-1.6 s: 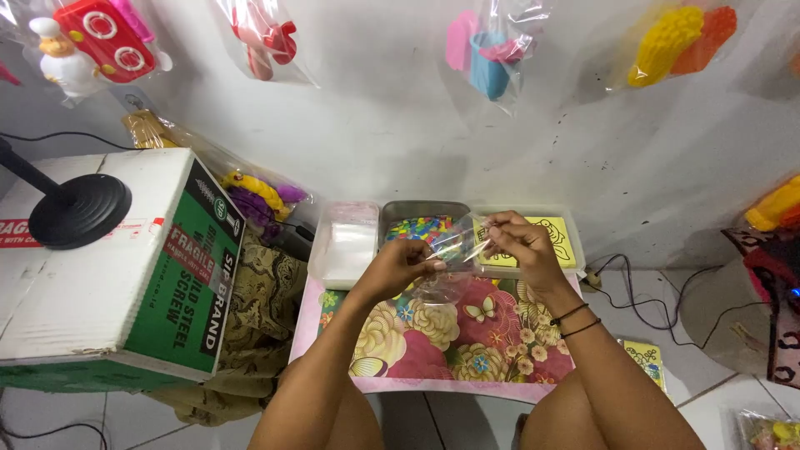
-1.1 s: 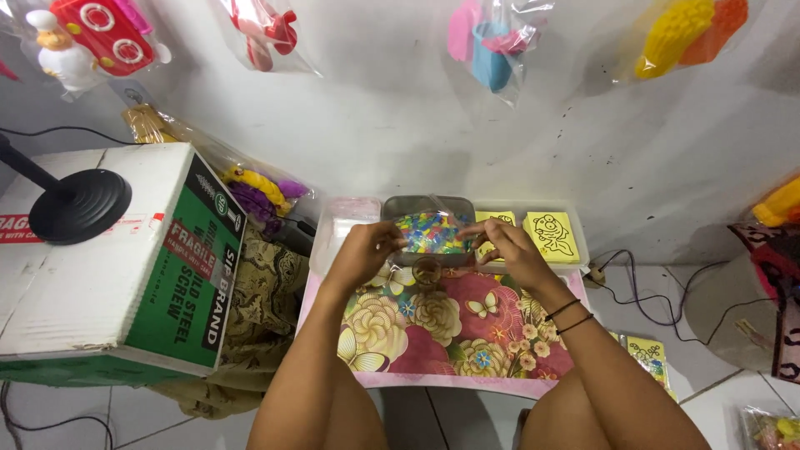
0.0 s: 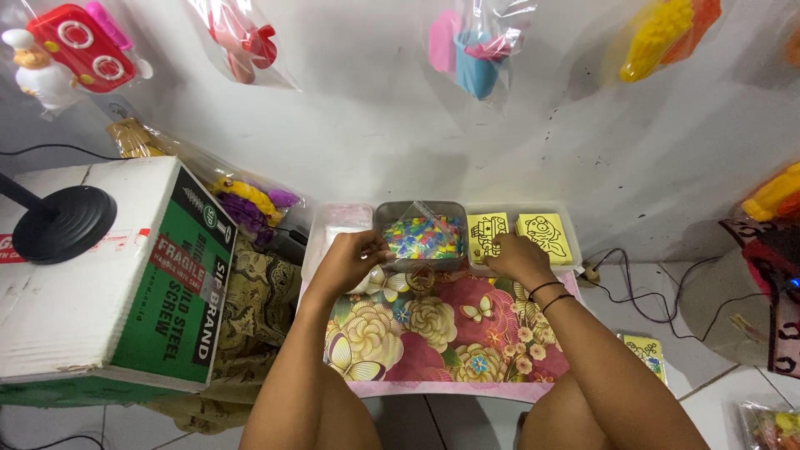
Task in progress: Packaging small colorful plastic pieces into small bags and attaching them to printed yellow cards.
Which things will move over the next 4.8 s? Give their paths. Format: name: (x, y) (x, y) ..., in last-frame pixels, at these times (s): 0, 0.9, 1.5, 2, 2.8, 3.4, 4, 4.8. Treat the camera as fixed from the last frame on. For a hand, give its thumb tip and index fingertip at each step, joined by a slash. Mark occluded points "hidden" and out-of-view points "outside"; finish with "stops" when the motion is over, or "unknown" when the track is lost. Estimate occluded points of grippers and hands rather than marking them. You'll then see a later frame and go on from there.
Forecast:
clear plastic bag: (422, 233) (424, 252) (432, 270) (428, 269) (428, 253) (431, 259) (429, 262) (437, 262)
yellow card with tank drawing: (488, 236) (474, 232) (451, 250) (471, 229) (458, 236) (448, 237) (443, 241) (403, 271)
left hand: (389, 258)/(386, 257) (392, 269)/(388, 260) (404, 272)/(401, 266) (397, 278)/(397, 264) (399, 270)/(398, 259) (399, 266)/(401, 258) (400, 264)/(399, 256) (406, 270)/(406, 263)
right hand: (486, 260)/(495, 247) (524, 214)/(513, 206) (514, 219)/(504, 211) (502, 233)/(522, 190) (500, 225)/(505, 208) (492, 235)/(493, 219) (491, 240)/(497, 228) (475, 254)/(468, 251)

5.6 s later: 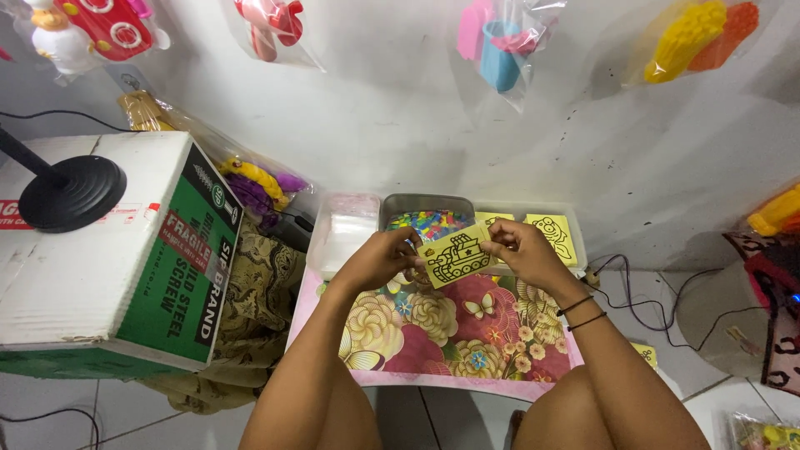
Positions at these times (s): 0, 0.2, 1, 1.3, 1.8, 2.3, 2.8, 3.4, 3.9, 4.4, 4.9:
clear plastic bag: (454, 256) (453, 260) (451, 264) (450, 267) (451, 259) (452, 258) (448, 263) (417, 233) (412, 221) (411, 220) (415, 228)
yellow card with tank drawing: (456, 256) (453, 260) (447, 267) (446, 270) (445, 260) (445, 259) (432, 270) (404, 237) (401, 229) (400, 226) (404, 235)
left hand: (417, 263)/(418, 252) (420, 264)/(419, 253) (420, 262)/(419, 253) (422, 263)/(420, 252) (420, 264)/(420, 252) (420, 261)/(421, 249) (425, 264)/(424, 252) (395, 241)/(392, 223) (391, 229)/(386, 218) (393, 226)/(386, 216) (397, 231)/(393, 221)
right hand: (484, 246)/(492, 249) (489, 247)/(481, 246) (480, 255)/(480, 249) (476, 259)/(483, 257) (480, 249)/(482, 246) (483, 246)/(476, 234) (474, 255)/(466, 246) (447, 267)/(447, 241) (452, 278)/(440, 257) (453, 256)/(444, 237) (449, 259)/(451, 253)

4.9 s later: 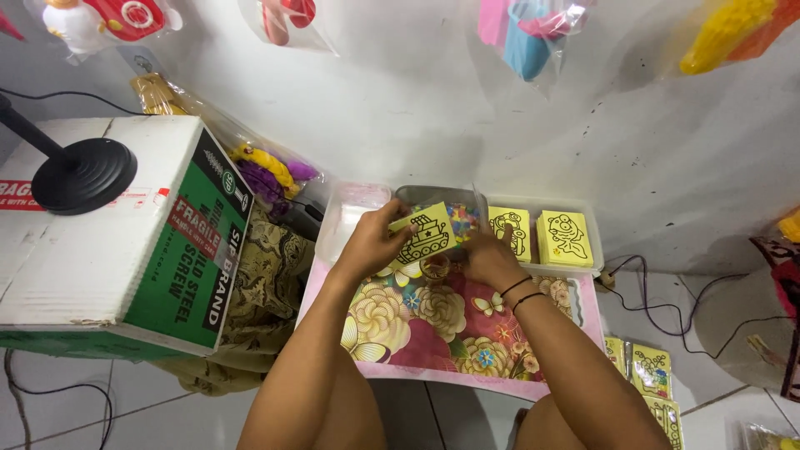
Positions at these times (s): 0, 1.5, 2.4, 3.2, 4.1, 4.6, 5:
clear plastic bag: (432, 226) (438, 243) (443, 246) (451, 260) (455, 264) (457, 269) (454, 258)
yellow card with tank drawing: (421, 233) (426, 247) (431, 250) (436, 266) (441, 269) (443, 271) (444, 258)
bunch of small colorful plastic pieces: hidden (523, 217) (509, 228) (497, 241) (479, 255) (466, 258) (469, 256)
left hand: (414, 229)/(410, 218) (416, 245)/(416, 232) (423, 250)/(421, 234) (426, 258)/(425, 245) (435, 260)/(434, 250) (442, 262)/(442, 250) (437, 243)/(434, 219)
right hand: (465, 257)/(466, 251) (513, 218)/(517, 210) (519, 227)/(526, 198) (510, 253)/(495, 217) (486, 256)/(490, 215) (472, 259)/(474, 258) (474, 257)/(484, 258)

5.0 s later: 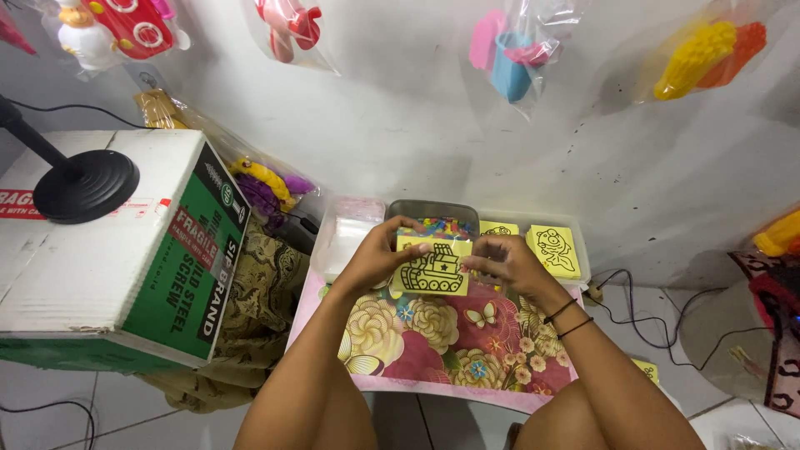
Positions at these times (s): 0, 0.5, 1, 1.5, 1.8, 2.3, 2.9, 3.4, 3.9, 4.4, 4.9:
clear plastic bag: (444, 266) (464, 266) (458, 258) (468, 264) (476, 265) (475, 270) (475, 268) (451, 246) (426, 238) stops
yellow card with tank drawing: (434, 266) (454, 265) (447, 256) (455, 263) (462, 265) (460, 269) (459, 269) (440, 246) (415, 238) stops
bunch of small colorful plastic pieces: (458, 265) (460, 260) (453, 255) (456, 262) (454, 252) (457, 261) (454, 252) (429, 228) (406, 223) (410, 227) (411, 228)
left hand: (427, 252)/(425, 230) (448, 269)/(442, 236) (449, 257)/(440, 230) (445, 261)/(445, 240) (444, 254)/(447, 248) (441, 255)/(447, 252) (436, 250)/(443, 250) (420, 238)/(424, 228) (403, 231)/(402, 219) (406, 234)/(407, 224) (407, 235)/(408, 224)
right hand: (462, 265)/(472, 266) (454, 255)/(479, 269) (469, 264)/(474, 265) (469, 267)/(470, 250) (470, 258)/(481, 252) (474, 273)/(472, 253) (469, 256)/(474, 252) (487, 226)/(473, 242) (446, 290)/(432, 276) (440, 289)/(432, 280) (435, 287)/(435, 285)

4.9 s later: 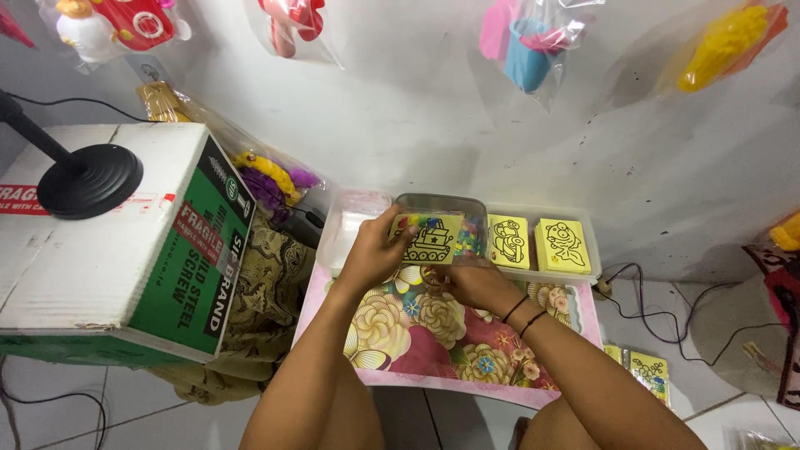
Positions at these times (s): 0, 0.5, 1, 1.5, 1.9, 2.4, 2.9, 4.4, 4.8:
clear plastic bag: (435, 238) (426, 219) (430, 223) (430, 226) (431, 226) (432, 226) (432, 227) (437, 226) (488, 251)
yellow card with tank drawing: (425, 238) (413, 221) (417, 224) (418, 227) (420, 227) (420, 226) (420, 227) (424, 226) (475, 254)
bunch of small colorful plastic pieces: (419, 224) (403, 206) (409, 209) (410, 212) (413, 211) (412, 212) (411, 212) (412, 210) (462, 235)
left hand: (415, 231)/(416, 220) (400, 214)/(402, 208) (406, 217)/(406, 208) (407, 219)/(407, 211) (409, 218)/(407, 210) (410, 219)/(408, 213) (408, 220)/(407, 215) (408, 219)/(408, 216) (455, 244)/(456, 236)
right hand: (443, 283)/(442, 281) (461, 269)/(461, 267) (483, 292)/(477, 285) (465, 298)/(471, 299) (456, 305)/(463, 299) (467, 303)/(469, 297) (464, 309)/(464, 298) (499, 241)/(499, 232) (513, 256)/(513, 244)

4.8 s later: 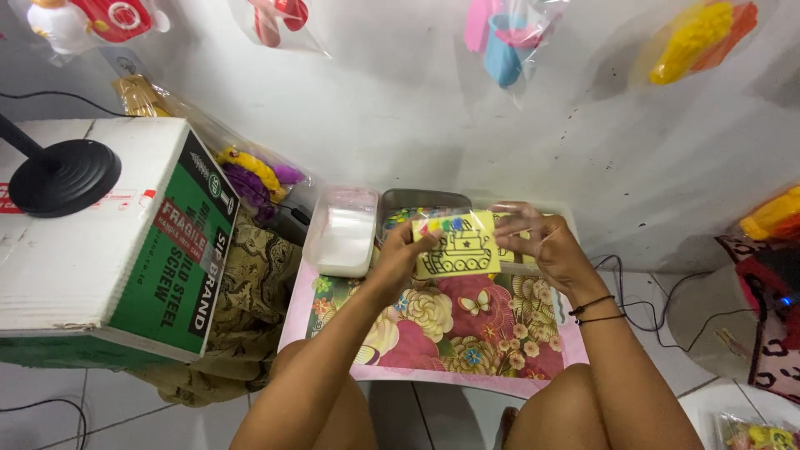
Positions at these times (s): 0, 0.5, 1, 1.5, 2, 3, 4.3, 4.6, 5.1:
yellow card with tank drawing: (456, 244) (468, 251) (468, 250) (462, 247) (460, 246) (455, 239) (470, 258) (468, 258) (460, 247)
bunch of small colorful plastic pieces: (444, 226) (453, 235) (453, 235) (450, 232) (448, 231) (441, 226) (472, 269) (469, 269) (458, 259)
left hand: (436, 235)/(438, 228) (456, 247)/(451, 237) (460, 245)/(451, 236) (464, 256)/(448, 234) (463, 255)/(445, 232) (455, 257)/(436, 230) (437, 231)/(419, 196) (436, 232)/(429, 209) (432, 229)/(435, 227)
right hand: (493, 244)/(493, 233) (496, 250)/(490, 238) (493, 250)/(490, 235) (486, 240)/(485, 231) (484, 247)/(483, 231) (511, 209)/(500, 215) (494, 237)/(510, 179) (489, 238)/(490, 199) (489, 236)/(484, 224)

